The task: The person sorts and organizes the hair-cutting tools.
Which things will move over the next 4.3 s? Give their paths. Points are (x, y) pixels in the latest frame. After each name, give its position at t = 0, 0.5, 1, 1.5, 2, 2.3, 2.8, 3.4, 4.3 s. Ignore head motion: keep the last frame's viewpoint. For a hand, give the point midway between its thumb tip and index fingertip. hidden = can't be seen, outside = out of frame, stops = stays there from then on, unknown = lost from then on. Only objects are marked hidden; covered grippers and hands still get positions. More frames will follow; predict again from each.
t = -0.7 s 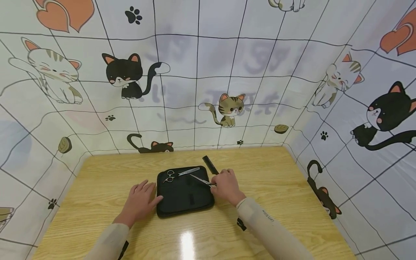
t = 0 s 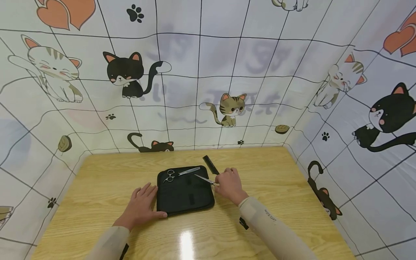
silver cutting scissors: (211, 182) (211, 182) (208, 182) (206, 180) (203, 179) (201, 179) (200, 179) (198, 179) (195, 179)
right hand: (219, 187) (220, 187) (216, 185) (214, 181) (212, 180) (210, 180) (208, 180) (207, 179) (203, 179)

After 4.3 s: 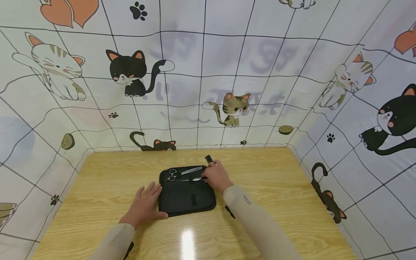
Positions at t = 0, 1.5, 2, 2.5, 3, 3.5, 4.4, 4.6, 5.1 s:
silver cutting scissors: (197, 179) (192, 180) (192, 180) (191, 180) stops

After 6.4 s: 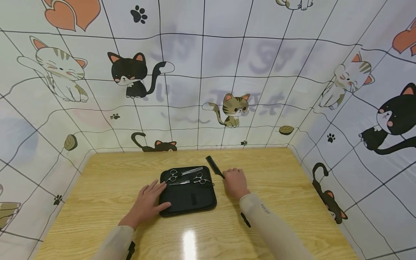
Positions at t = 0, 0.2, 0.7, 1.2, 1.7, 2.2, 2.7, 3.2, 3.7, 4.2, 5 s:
black tail comb: (218, 171) (217, 171) (216, 170) (214, 172) (217, 171) (220, 171) (218, 169) (202, 174) (192, 182) (191, 185) (191, 189)
left hand: (171, 194) (171, 195) (173, 194) (173, 194) (174, 194) (174, 193) (179, 189) (188, 184) (192, 185) (193, 188) (194, 193)
right hand: (226, 179) (227, 179) (227, 179) (227, 179) (230, 179) (233, 179) (230, 175) (216, 176) (206, 182) (202, 185) (200, 188)

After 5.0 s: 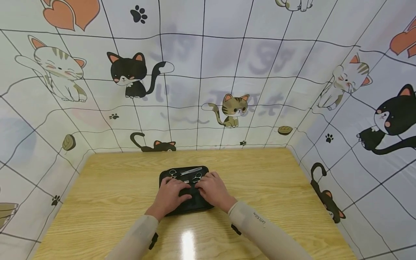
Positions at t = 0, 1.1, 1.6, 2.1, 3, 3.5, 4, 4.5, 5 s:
black tail comb: (192, 189) (181, 195) (178, 197) (179, 198) (182, 198) (184, 198) (187, 198) (190, 198) (191, 198)
left hand: (193, 193) (169, 194) (164, 197) (166, 200) (171, 201) (173, 201) (177, 202) (182, 202) (187, 201)
right hand: (199, 188) (209, 187) (211, 193) stops

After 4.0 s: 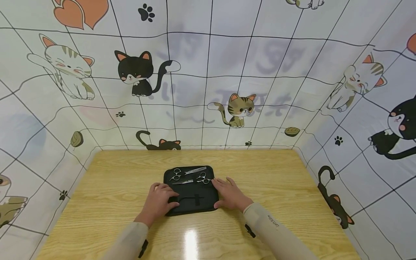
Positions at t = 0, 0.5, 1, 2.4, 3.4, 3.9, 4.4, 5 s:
left hand: (181, 201) (186, 201) (191, 201) (188, 202) (173, 204) (173, 205) (172, 203) (167, 187)

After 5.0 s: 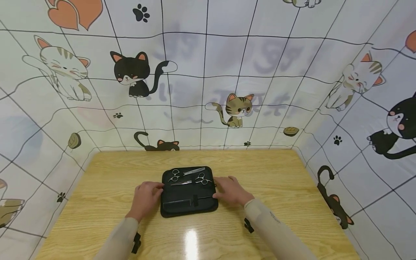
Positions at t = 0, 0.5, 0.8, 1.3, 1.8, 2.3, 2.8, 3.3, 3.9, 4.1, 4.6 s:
right hand: (216, 187) (218, 177) (215, 177) stops

